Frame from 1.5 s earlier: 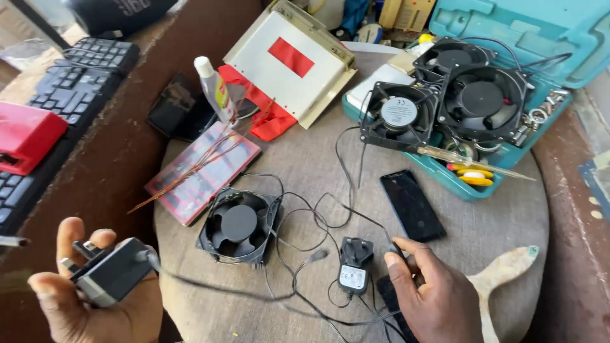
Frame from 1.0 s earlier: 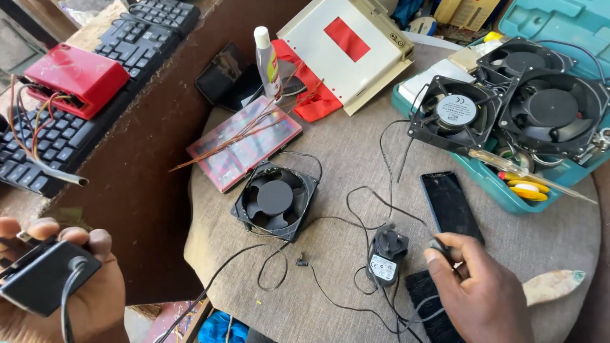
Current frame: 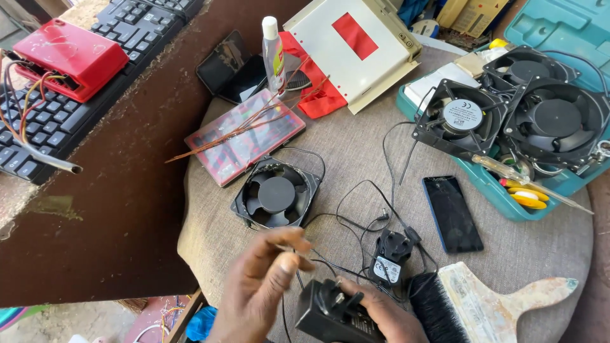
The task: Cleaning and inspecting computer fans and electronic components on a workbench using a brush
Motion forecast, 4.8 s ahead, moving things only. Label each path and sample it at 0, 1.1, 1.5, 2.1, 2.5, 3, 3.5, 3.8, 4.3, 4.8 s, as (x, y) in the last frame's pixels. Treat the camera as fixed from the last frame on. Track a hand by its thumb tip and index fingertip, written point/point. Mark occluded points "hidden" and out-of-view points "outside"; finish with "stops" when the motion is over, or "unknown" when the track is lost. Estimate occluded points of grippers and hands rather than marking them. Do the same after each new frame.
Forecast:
large black power adapter: (334, 314) (348, 304) (340, 302) (328, 286) (329, 291) (317, 280) (313, 308) (309, 305) (310, 303) (309, 308)
black square cooling fan with chipped frame: (276, 195) (269, 220) (269, 223) (265, 216) (260, 220) (272, 239) (272, 239) (267, 231) (273, 232) (275, 230)
left hand: (292, 257)/(304, 237) (233, 214)/(233, 206) (234, 213)/(227, 203) (270, 243)/(219, 192) (251, 237)/(240, 228) (238, 240)/(250, 229) (232, 245)/(244, 225) (218, 242)/(237, 249) (224, 237)/(239, 256) (224, 230)/(256, 208)
right hand: (328, 336)/(339, 275) (354, 328)/(360, 278) (329, 315)/(350, 277) (333, 302)/(343, 267) (318, 302)/(343, 269) (297, 296)/(312, 286) (289, 291)/(313, 278) (320, 284)/(350, 314) (329, 302)/(350, 323) (334, 311)/(359, 332)

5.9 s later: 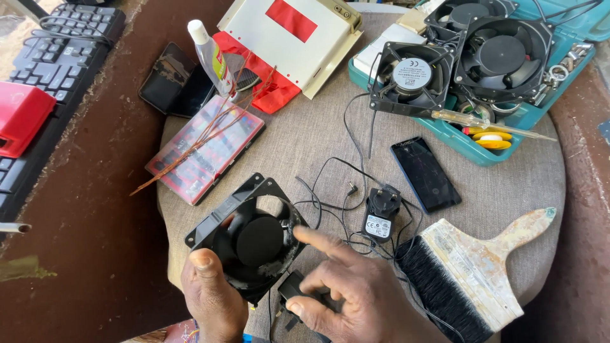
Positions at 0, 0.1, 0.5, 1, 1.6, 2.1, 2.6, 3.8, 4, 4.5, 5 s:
black square cooling fan with chipped frame: (253, 239) (253, 239) (252, 235) (253, 237) (241, 215) (257, 178) (239, 172) (219, 174) (223, 184) (244, 192) (243, 195)
left hand: (201, 258)/(214, 281) (203, 261)/(223, 272) (203, 248)/(230, 229) (204, 257)/(221, 224) (174, 224)/(218, 198) (199, 175)/(232, 165) (214, 186)/(206, 164) (218, 191)/(194, 176) (211, 196)/(209, 198) (220, 198)/(241, 217) (223, 210)/(209, 264)
right hand: (291, 300)/(314, 299) (275, 318)/(295, 313) (283, 286)/(297, 279) (277, 305)/(306, 301) (375, 283)/(417, 317) (411, 273)/(446, 312) (409, 277)/(443, 312) (400, 279)/(431, 310) (399, 278)/(425, 310) (384, 277)/(411, 306) (389, 266)/(422, 305)

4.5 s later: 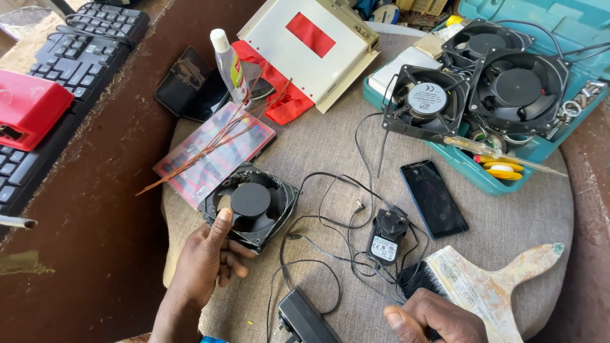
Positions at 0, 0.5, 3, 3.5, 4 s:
thin black cable with connectors: (396, 211) (396, 211) (396, 211) (422, 242) (364, 202)
left hand: (226, 210)/(244, 229) (228, 222)/(209, 277) unknown
right hand: (388, 307)/(414, 341) (394, 297)/(427, 342) (329, 332)/(347, 331) (418, 297)/(433, 315) (338, 305)/(336, 296)

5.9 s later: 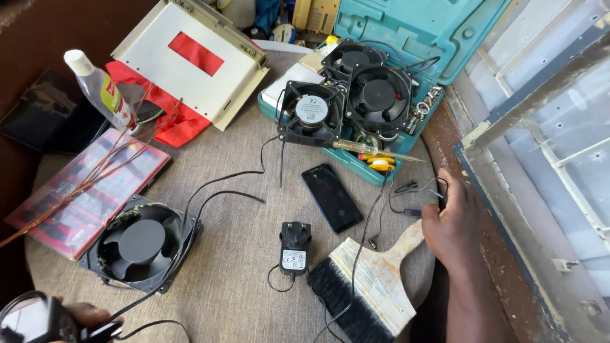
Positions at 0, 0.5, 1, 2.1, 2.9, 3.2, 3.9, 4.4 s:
large black power adapter: hidden (1, 337) hidden outside outside outside outside outside
right hand: (436, 207)/(444, 175) (452, 252)/(457, 229) (308, 305)/(287, 297) outside (180, 281)/(185, 262) (201, 267)/(202, 261) outside outside

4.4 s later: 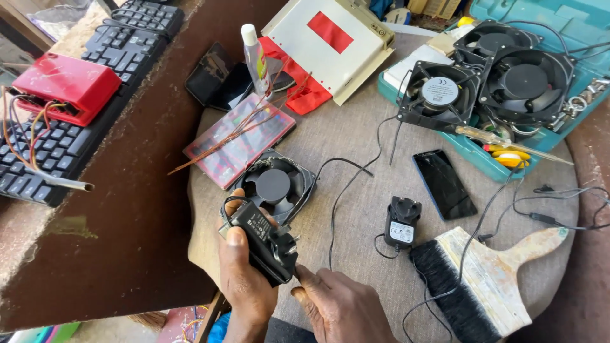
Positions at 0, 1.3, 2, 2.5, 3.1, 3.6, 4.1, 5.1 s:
large black power adapter: (261, 242) (286, 244) (301, 276) (309, 283) (300, 289) (305, 283) (290, 244) (323, 270)
left hand: (234, 232)/(241, 198) (279, 255)/(256, 208) (291, 272)/(303, 225) (301, 292)/(308, 242) (289, 300)/(304, 243) (304, 307)/(310, 245) (278, 260)/(260, 207) (323, 288)/(297, 247)
right hand: (296, 293)/(289, 260) (311, 280)/(349, 290) (334, 235)/(343, 190) (326, 215)/(314, 209) (319, 223)/(310, 214) (327, 250)/(310, 220) (329, 259)/(317, 250) (337, 267)/(335, 251)

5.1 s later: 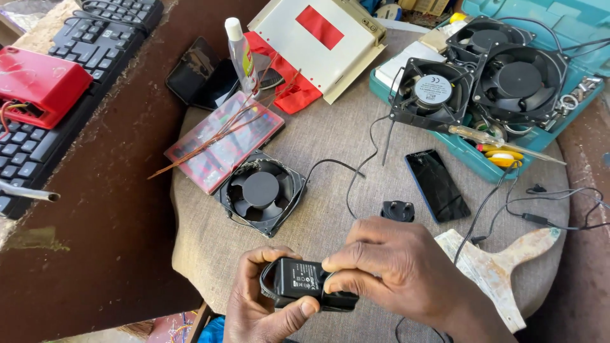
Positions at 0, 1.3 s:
large black power adapter: (313, 285) (234, 257)
left hand: (313, 305)/(285, 259) (253, 276)/(191, 258)
right hand: (328, 285)/(325, 268) (277, 290)/(270, 267)

